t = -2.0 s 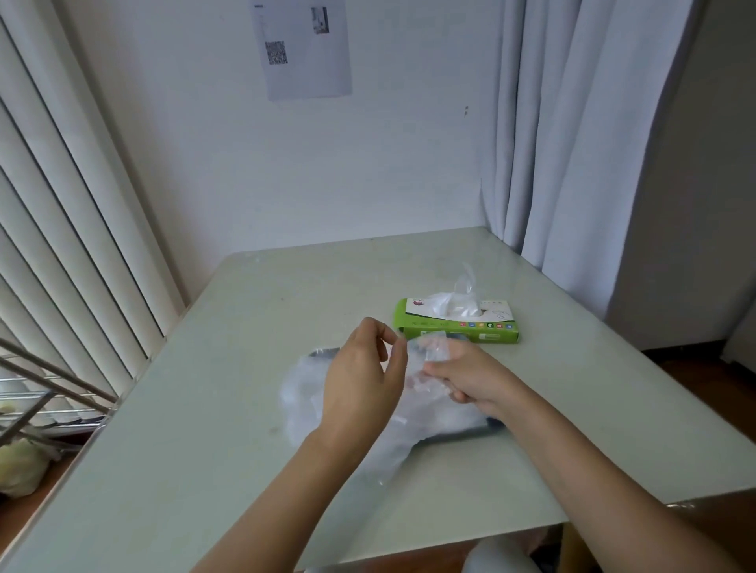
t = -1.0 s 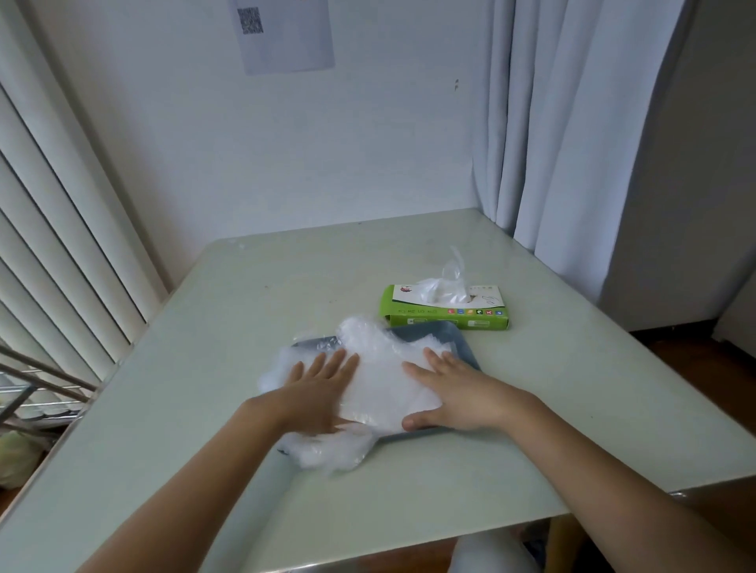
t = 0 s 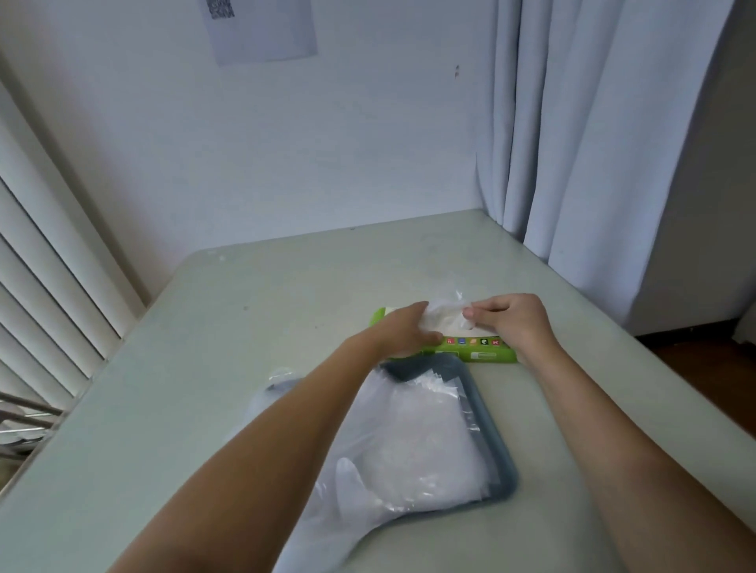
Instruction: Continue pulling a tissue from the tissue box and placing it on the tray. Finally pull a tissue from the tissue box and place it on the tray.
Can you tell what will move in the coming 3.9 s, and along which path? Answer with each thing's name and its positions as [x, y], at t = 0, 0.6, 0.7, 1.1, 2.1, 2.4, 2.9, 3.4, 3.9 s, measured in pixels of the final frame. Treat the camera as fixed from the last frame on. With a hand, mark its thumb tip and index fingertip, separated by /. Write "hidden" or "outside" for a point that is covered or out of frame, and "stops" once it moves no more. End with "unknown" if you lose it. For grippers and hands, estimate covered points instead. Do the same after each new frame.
clear plastic glove: [448, 317] [447, 315] [447, 315] [451, 312] [449, 309] [450, 309] [454, 301] [448, 257] [472, 318]
left hand: [442, 336]/[427, 308] [440, 340]/[425, 303] [440, 340]/[428, 303] [440, 340]/[436, 305] [447, 341]/[426, 298] [447, 343]/[424, 301] [444, 342]/[423, 300] [388, 267]/[390, 247] [482, 305]/[486, 308]
right hand: [462, 315]/[465, 310] [474, 297]/[476, 305] [466, 278]/[467, 302] [457, 289]/[455, 291] [455, 271]/[459, 275] [467, 294]/[457, 295] [447, 261]/[434, 270] [473, 184]/[461, 169] [456, 212]/[441, 201]

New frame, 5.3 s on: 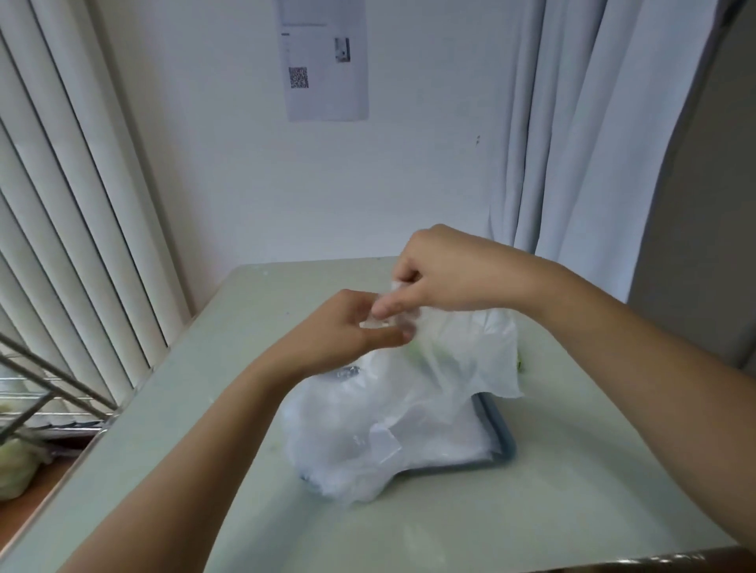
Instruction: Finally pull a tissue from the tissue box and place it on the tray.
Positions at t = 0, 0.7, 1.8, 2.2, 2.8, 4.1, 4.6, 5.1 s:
clear plastic glove: [449, 360] [398, 412] [396, 412] [387, 408] [389, 417] [389, 434] stops
clear plastic glove: hidden [455, 322] [455, 322] [455, 322] [455, 322] [455, 322] [455, 322] [467, 313]
left hand: [417, 331]/[419, 326] [402, 374]/[392, 403] [416, 446]/[410, 435] [420, 446]/[419, 435] [421, 451]/[418, 404] [373, 466]/[367, 383] [419, 326]/[410, 310] [457, 345]/[446, 320]
right hand: [367, 315]/[419, 308] [430, 393]/[433, 390] [429, 372]/[430, 381] [410, 381]/[381, 373] [417, 402]/[395, 374] [449, 460]/[427, 393] [463, 330]/[477, 312] [473, 311]/[472, 311]

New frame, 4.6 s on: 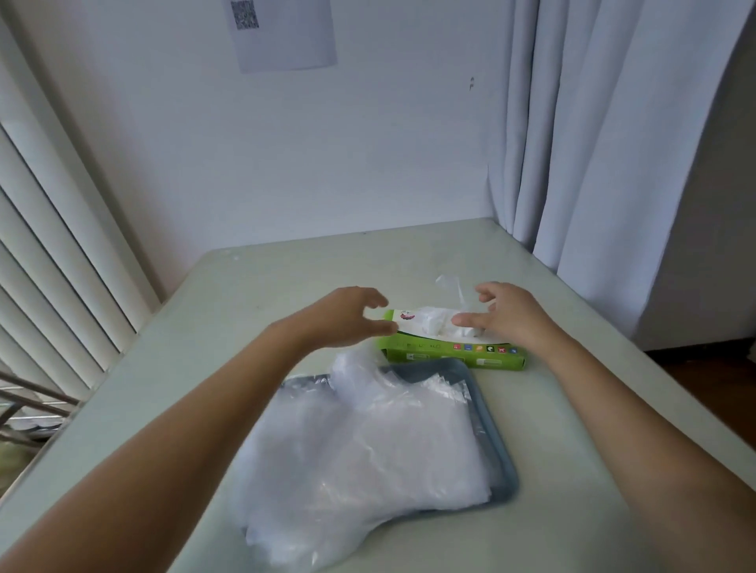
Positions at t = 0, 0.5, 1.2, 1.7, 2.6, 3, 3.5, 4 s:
clear plastic glove: [441, 317] [455, 307] [462, 292] [452, 298] [345, 371] [319, 386] [357, 445] [359, 452]
left hand: [398, 325]/[388, 302] [449, 339]/[436, 307] [460, 344]/[441, 317] [406, 210]/[462, 277] [276, 377]/[272, 372] [328, 337]/[338, 317] [325, 395]/[316, 409] [420, 467]/[406, 397]
right hand: [454, 322]/[472, 297] [466, 297]/[465, 297] [469, 247]/[466, 251] [463, 201]/[451, 199] [377, 331]/[386, 328] [366, 285]/[351, 306] [438, 393]/[444, 425] [434, 403]/[442, 394]

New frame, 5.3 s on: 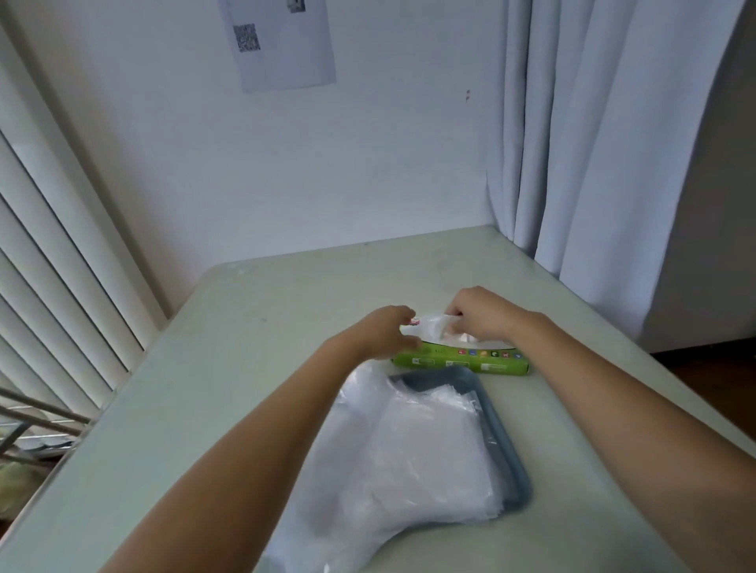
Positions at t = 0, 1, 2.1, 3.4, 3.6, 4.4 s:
clear plastic glove: [437, 328] [457, 310] [467, 311] [467, 405] [429, 393] [357, 399]
left hand: [420, 342]/[412, 317] [432, 345]/[417, 327] [445, 349]/[422, 336] [475, 377]/[488, 354] [421, 354]/[425, 361] [280, 363]/[254, 395]
right hand: [451, 330]/[461, 334] [468, 274]/[468, 290] [502, 288]/[508, 303] [407, 307]/[420, 326] [442, 226]/[395, 278] [411, 342]/[397, 360]

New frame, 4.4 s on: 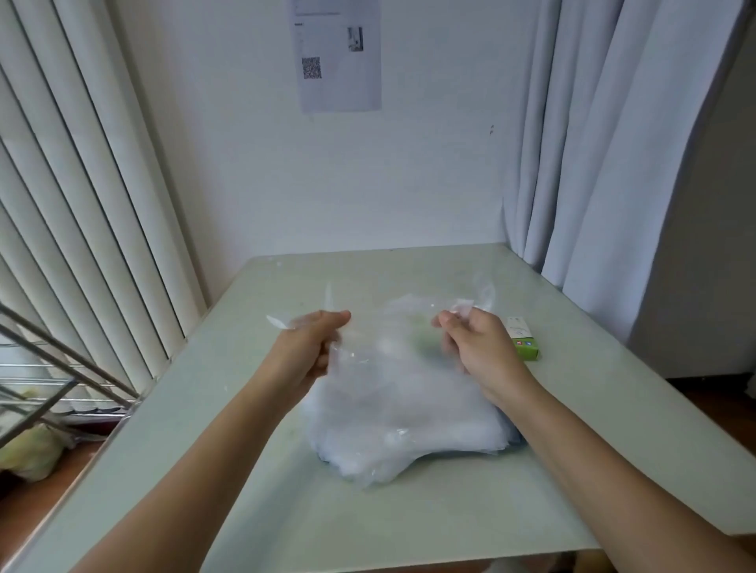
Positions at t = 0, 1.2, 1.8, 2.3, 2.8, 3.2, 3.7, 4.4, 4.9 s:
clear plastic glove: [396, 360] [398, 406] [408, 406] [430, 405] stops
clear plastic glove: [482, 295] [482, 295] [482, 295] [482, 295] [492, 295] [508, 292] [511, 295] [504, 285] [501, 286]
left hand: [348, 318]/[332, 336] [440, 446]/[438, 385] [403, 349]/[392, 325] [451, 424]/[440, 374] [472, 319]/[460, 293] [490, 305]/[483, 308] [480, 302]/[477, 314] [489, 276]/[487, 291] [494, 281]/[491, 294]
right hand: [446, 314]/[434, 327] [461, 380]/[448, 378] [465, 378]/[465, 368] [496, 346]/[503, 338] [489, 292]/[483, 290] [518, 297]/[503, 284] [523, 307]/[527, 292] [505, 294]/[502, 297] [488, 296]/[491, 299]

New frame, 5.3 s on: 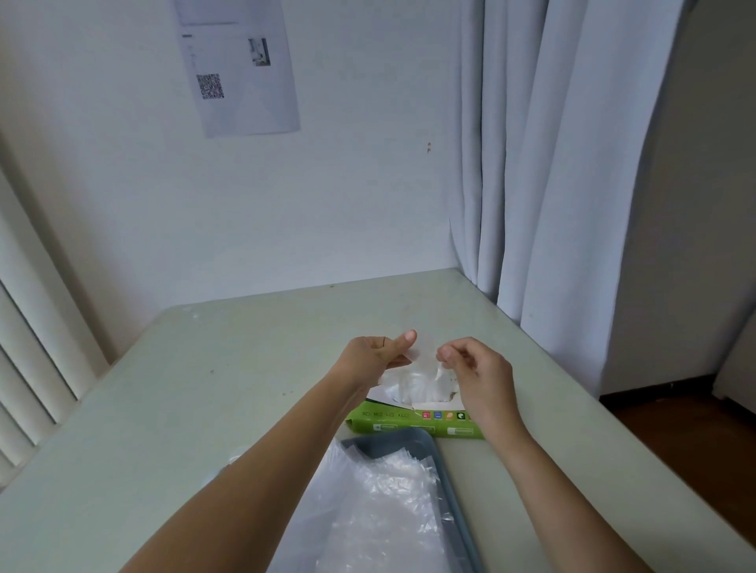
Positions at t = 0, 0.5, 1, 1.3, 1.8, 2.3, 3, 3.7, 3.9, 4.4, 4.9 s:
clear plastic glove: [419, 376] [415, 376] [431, 352] [429, 361] [432, 345] [467, 344] [318, 414] [248, 501] outside outside [293, 561]
green and white dispenser box: [417, 416] [417, 416] [423, 403] [420, 400] [429, 412] [428, 419] stops
left hand: [417, 330]/[407, 357] [416, 317]/[418, 350] [410, 389]/[410, 394] [427, 401]/[420, 363] [421, 406]/[427, 368] [403, 313]/[412, 294] [305, 352]/[316, 346] [111, 389]/[120, 362] [198, 462]/[246, 379] [229, 452]/[191, 462] [256, 429]/[257, 422]
right hand: [445, 350]/[440, 355] [441, 354]/[435, 358] [461, 321]/[455, 331] [463, 309]/[457, 320] [454, 267]/[448, 278] [452, 245]/[444, 250] [432, 352]/[344, 418] [256, 378]/[245, 390] [200, 436]/[167, 450] [330, 407]/[340, 427] [402, 485]/[414, 515]

